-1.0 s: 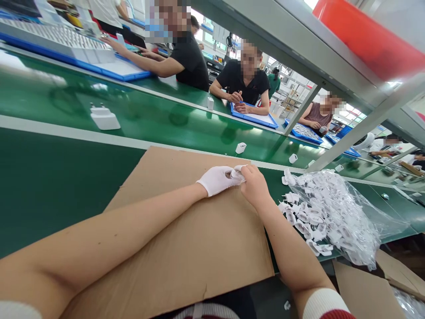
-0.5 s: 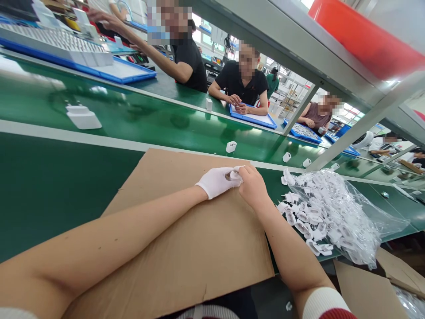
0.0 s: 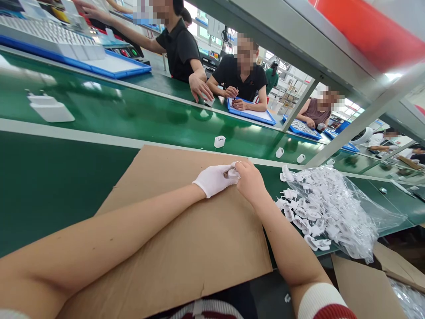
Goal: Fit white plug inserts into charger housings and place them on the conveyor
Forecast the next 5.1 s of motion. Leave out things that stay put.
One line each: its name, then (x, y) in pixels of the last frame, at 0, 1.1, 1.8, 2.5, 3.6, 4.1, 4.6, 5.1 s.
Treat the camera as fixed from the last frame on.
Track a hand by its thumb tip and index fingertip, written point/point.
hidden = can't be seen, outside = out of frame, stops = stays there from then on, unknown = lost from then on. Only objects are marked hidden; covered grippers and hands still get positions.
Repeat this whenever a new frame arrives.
white charger housing: (232, 175) (219, 140) (182, 133) (93, 116) stops
white plug insert: (234, 170) (221, 135) (182, 126) (85, 104) stops
white charger housing: (220, 142) (220, 142) (216, 157) (212, 170) (219, 175) (218, 174) (220, 176) (217, 160)
white plug insert: hidden hidden (274, 187) (236, 174) (235, 180) (228, 174) (224, 172) (219, 156)
left hand: (236, 180)/(231, 178) (224, 148)/(221, 144) (206, 139)/(209, 139) (219, 178)/(219, 163) (223, 181)/(224, 176) (226, 180)/(219, 179) (225, 179)/(221, 180) (223, 165)/(218, 164)
right hand: (242, 176)/(232, 173) (281, 219)/(287, 210) (281, 194)/(272, 187) (230, 178)/(238, 170) (234, 181)/(234, 178) (228, 174)/(221, 166) (233, 178)/(220, 172) (240, 177)/(238, 161)

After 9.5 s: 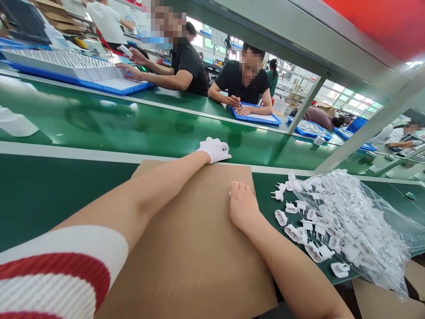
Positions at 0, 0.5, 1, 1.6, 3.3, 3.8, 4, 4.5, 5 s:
white charger housing: (224, 148) (197, 159) (147, 178) hidden (225, 190) (213, 166) (209, 158) (200, 141) (171, 145)
white plug insert: (231, 193) (234, 197) (238, 202) (249, 213) (231, 192) (216, 163) (211, 154) (201, 136) (170, 136)
right hand: (237, 202)/(232, 196) (237, 203)/(232, 193) (238, 197)/(231, 191) (227, 194)/(227, 189) (236, 190)/(223, 182) (308, 219)/(307, 198) unknown

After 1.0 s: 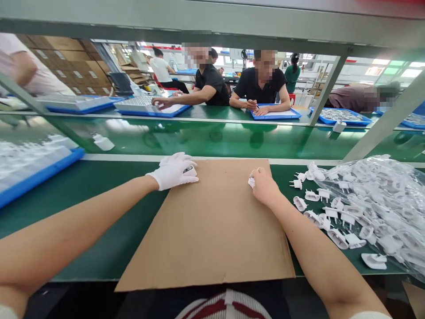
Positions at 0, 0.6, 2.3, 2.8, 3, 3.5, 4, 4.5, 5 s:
white charger housing: hidden hidden (172, 171) (172, 171) (172, 171) (172, 171) (172, 171) (175, 163) (231, 175)
white charger housing: (189, 168) hidden (241, 173) (231, 155) (228, 150) (223, 140) (127, 141) stops
white plug insert: (252, 182) (252, 180) (244, 172) (233, 152) (230, 146) (223, 135) (121, 135) stops
white plug insert: hidden hidden hidden hidden hidden hidden (287, 173) (260, 180) (258, 174)
left hand: (195, 180)/(195, 168) (196, 176)/(201, 168) (250, 181)/(241, 182) unknown
right hand: (257, 185)/(251, 180) (246, 180)/(245, 175) (254, 177)/(242, 171) (325, 201)/(324, 181) unknown

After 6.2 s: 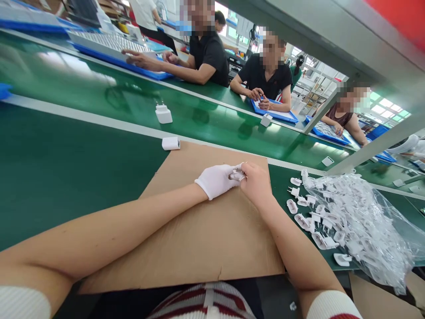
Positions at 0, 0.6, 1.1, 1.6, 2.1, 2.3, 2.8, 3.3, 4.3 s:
white charger housing: (235, 175) (215, 130) (146, 117) stops
white charger housing: (171, 144) (171, 144) (173, 142) (220, 155) (234, 172) (233, 174) (232, 174) (226, 173) (219, 135)
white plug insert: (239, 173) (220, 128) (203, 122) stops
white plug insert: hidden hidden (272, 174) (241, 187) (240, 173) (222, 168) (219, 174) (215, 173) (223, 131)
left hand: (240, 179)/(234, 179) (222, 136)/(218, 136) (175, 155)/(179, 147) (229, 164)/(227, 148) (239, 179)/(239, 172) (240, 182)/(240, 175) (241, 182)/(240, 175) (243, 181)/(236, 178) (217, 136)/(209, 140)
right hand: (247, 178)/(239, 177) (294, 184)/(295, 180) (274, 173)/(270, 169) (260, 178)/(257, 175) (245, 170)/(246, 164) (241, 170)/(243, 164) (245, 168)/(247, 160) (241, 173)/(236, 166) (290, 195)/(289, 188)

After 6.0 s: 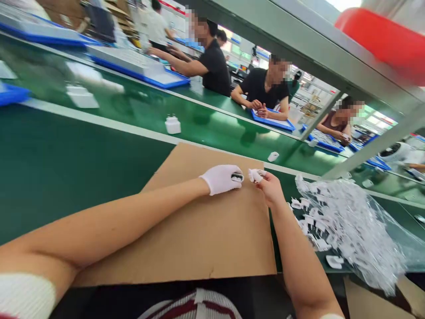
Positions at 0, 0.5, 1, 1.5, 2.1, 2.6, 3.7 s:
white charger housing: (237, 177) (238, 173) (239, 176) (229, 141) (30, 63) stops
white plug insert: (254, 175) (242, 175) (243, 176) (227, 136) (24, 51) stops
white charger housing: (273, 157) (273, 157) (273, 157) (273, 157) (255, 149) (261, 166) (246, 177)
white plug insert: hidden hidden hidden hidden hidden (274, 181) (256, 178)
left hand: (239, 183)/(240, 178) (246, 184)/(238, 183) (241, 185)/(236, 183) (229, 140)/(222, 143) (248, 152)/(244, 143) (251, 169)/(248, 167) (243, 187)/(248, 169)
right hand: (252, 173)/(252, 172) (248, 179)/(242, 176) (247, 181)/(239, 177) (291, 189)/(295, 186) (291, 187)/(293, 179) (272, 187)/(272, 181) (250, 177)/(255, 174)

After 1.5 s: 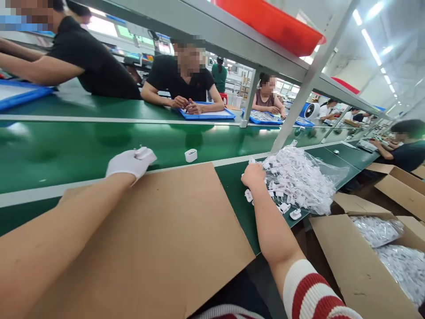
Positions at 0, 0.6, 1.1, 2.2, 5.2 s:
white charger housing: (191, 155) (182, 155) (190, 173) (182, 191) (138, 160)
white plug insert: hidden hidden (229, 175) (188, 185) (134, 154)
left hand: (154, 154)/(147, 161) (187, 159)/(179, 149) (194, 176)/(192, 175) (194, 199)/(192, 178) (171, 163)/(170, 164)
right hand: (246, 175)/(250, 169) (246, 172)/(246, 165) (228, 182)/(226, 175) (196, 185)/(201, 179) (186, 191)/(197, 170)

